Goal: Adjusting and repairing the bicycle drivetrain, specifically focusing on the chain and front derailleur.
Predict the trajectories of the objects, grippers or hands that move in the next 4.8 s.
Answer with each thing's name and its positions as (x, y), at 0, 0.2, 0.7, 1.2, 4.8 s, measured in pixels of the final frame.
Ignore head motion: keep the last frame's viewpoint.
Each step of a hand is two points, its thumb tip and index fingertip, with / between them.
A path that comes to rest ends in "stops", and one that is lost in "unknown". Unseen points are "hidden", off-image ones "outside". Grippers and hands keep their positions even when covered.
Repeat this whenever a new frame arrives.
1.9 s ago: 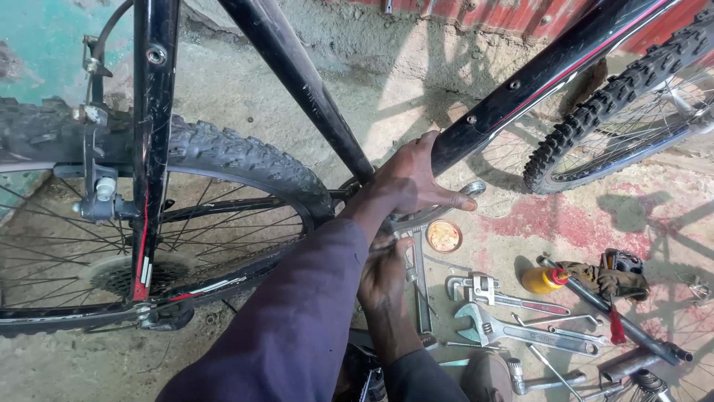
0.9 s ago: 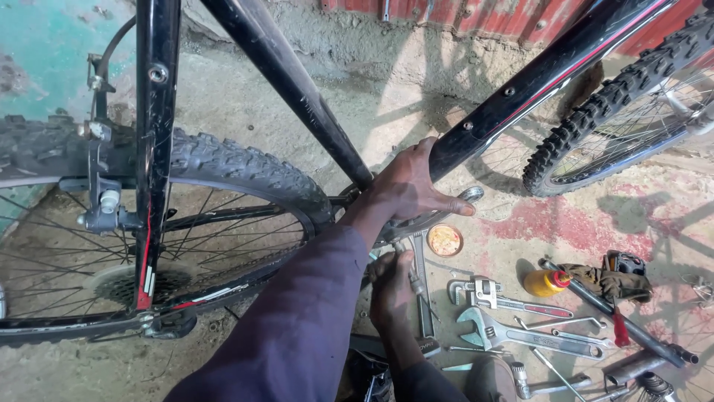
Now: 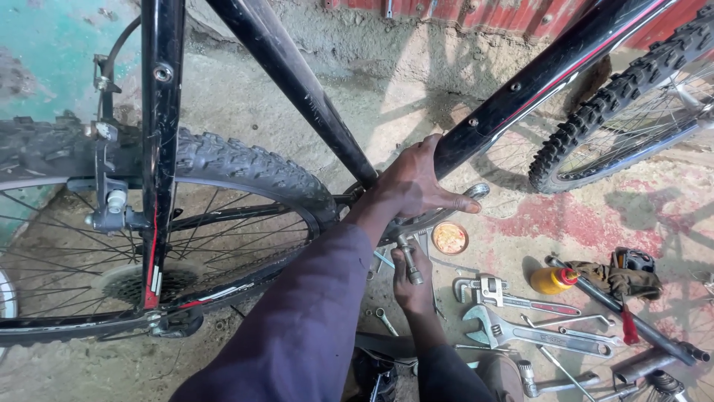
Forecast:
metal socket wrench: (409, 261) (407, 263) (407, 257) (403, 262) (379, 274)
black mountain bicycle: (374, 186) (373, 189) (379, 192) (363, 196) hidden
left hand: (484, 203)/(437, 138) (485, 207)/(442, 137) (278, 337)/(287, 329) outside/(105, 381) unknown
right hand: (391, 249)/(392, 256) (415, 250)/(386, 264) (391, 248)/(395, 239) (437, 234)/(424, 239) (365, 257)/(360, 269)

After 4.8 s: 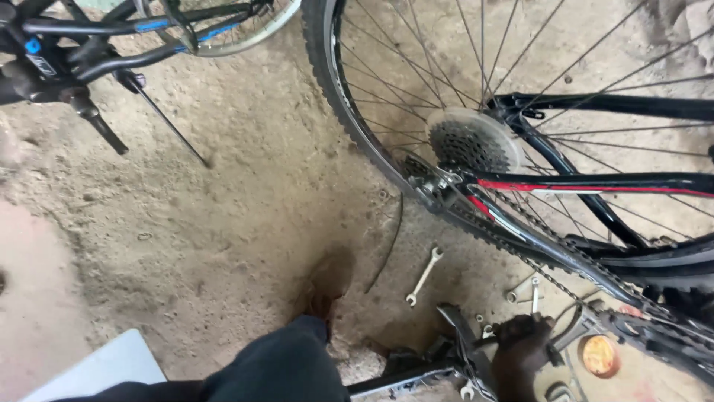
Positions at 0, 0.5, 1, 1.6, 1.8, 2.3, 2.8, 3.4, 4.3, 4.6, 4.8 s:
metal socket wrench: (549, 344) (538, 352) (541, 369) (580, 369) (583, 349) (588, 336) (629, 397) (598, 348) (611, 351) (612, 359) (599, 346)
black mountain bicycle: hidden hidden outside (675, 330) (675, 330) (678, 326) (677, 322) (675, 322) (668, 319) (661, 316) (655, 315)
right hand: (553, 320)/(535, 320) (538, 324)/(511, 327) (542, 342)/(512, 345) (643, 395)/(619, 374) (638, 390)/(624, 365) (651, 384)/(632, 360) (641, 390)/(593, 367) (645, 393)/(622, 367) (656, 395)/(633, 364) (661, 401)/(621, 360) (643, 392)/(627, 363)

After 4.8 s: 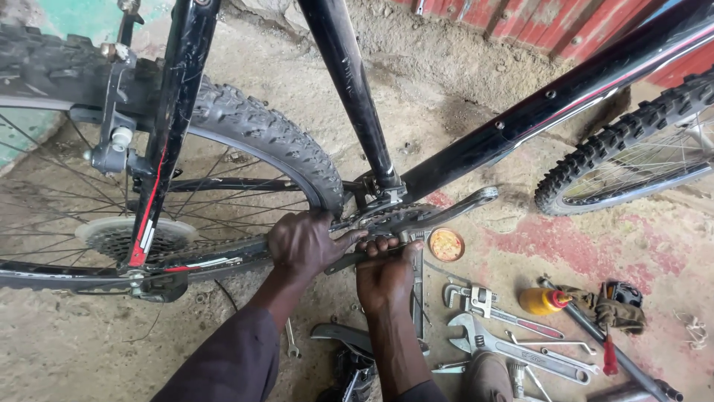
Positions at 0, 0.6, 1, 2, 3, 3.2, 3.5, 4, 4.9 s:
metal socket wrench: (377, 248) (411, 260) (393, 252) (409, 262) (516, 226) (520, 228) (520, 227) (436, 273) (379, 249)
right hand: (427, 245)/(396, 242) (398, 250)/(404, 254) (427, 246)/(393, 246) (401, 244)/(378, 255) (492, 198)/(484, 196) (495, 200)/(488, 197) (496, 198)/(488, 192) (437, 253)/(407, 256) (417, 239)/(394, 241)

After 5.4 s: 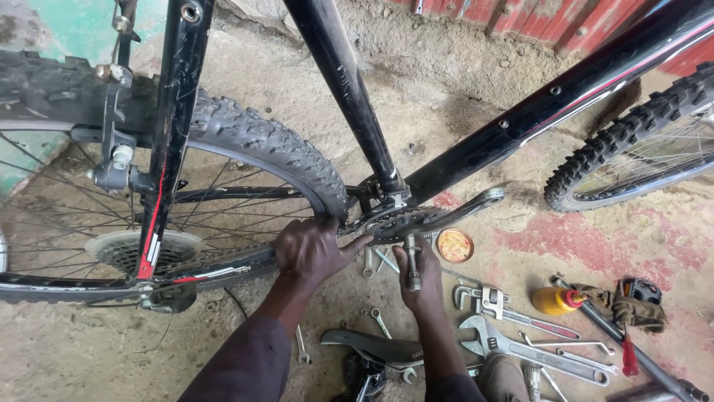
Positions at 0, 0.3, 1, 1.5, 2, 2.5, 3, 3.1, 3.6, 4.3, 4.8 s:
metal socket wrench: (412, 264) (411, 261) (386, 254) (387, 254) (415, 261) (418, 264) (384, 251) (388, 254) (412, 261) (421, 267) (376, 253)
right hand: (390, 246)/(403, 252) (421, 247)/(389, 260) (436, 246)/(401, 252) (425, 241)/(393, 247) (405, 244)/(387, 249) (414, 250)/(389, 266) (432, 248)/(398, 249) (432, 246)/(399, 251) (419, 243)/(383, 258) (416, 249)/(396, 262) (427, 239)/(398, 249)

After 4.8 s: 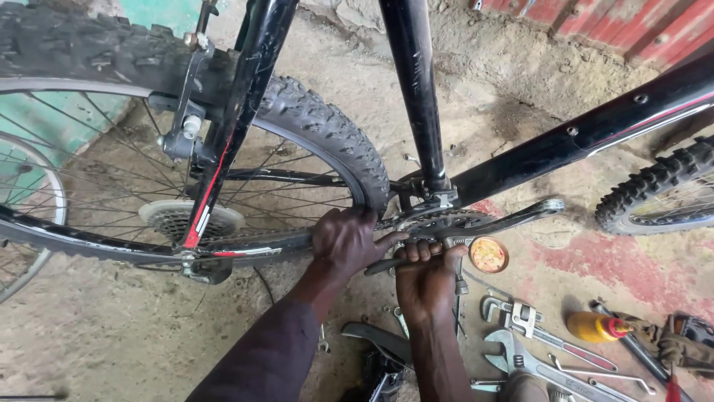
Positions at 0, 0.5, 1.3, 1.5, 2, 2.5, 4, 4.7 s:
metal socket wrench: (416, 256) (452, 271) (435, 259) (420, 252) (452, 269) (459, 271) (424, 256) (461, 275)
left hand: (402, 240)/(356, 236) (403, 240)/(356, 228) (401, 240)/(354, 221) (401, 240)/(353, 226) (402, 242)/(353, 222) (401, 239)/(363, 223) (401, 241)/(353, 220) (403, 242)/(360, 212)
right hand: (471, 248)/(440, 254) (451, 258)/(428, 270) (464, 255)/(434, 263) (471, 251)/(439, 257) (453, 254)/(428, 268) (440, 257)/(442, 268) (466, 252)/(435, 258) (442, 268)/(446, 277)

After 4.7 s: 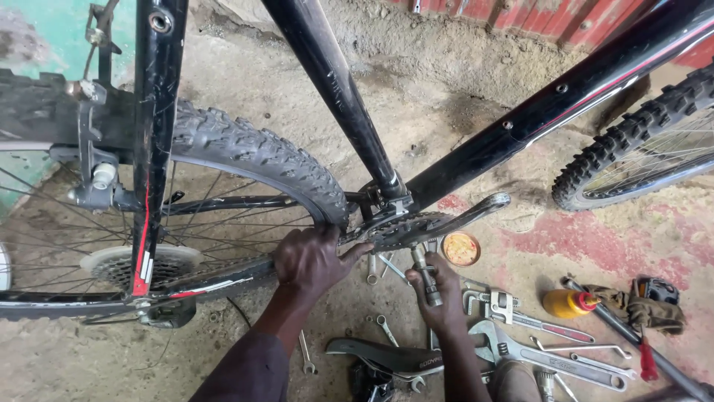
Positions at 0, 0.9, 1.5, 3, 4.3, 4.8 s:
metal socket wrench: (426, 276) (389, 263) (418, 271) (388, 259) (422, 268) (419, 265)
right hand: (406, 271)/(413, 279) (420, 256)/(392, 265) (415, 254)/(388, 263) (436, 252)/(403, 258) (403, 253)/(412, 249) (435, 251)/(402, 264)

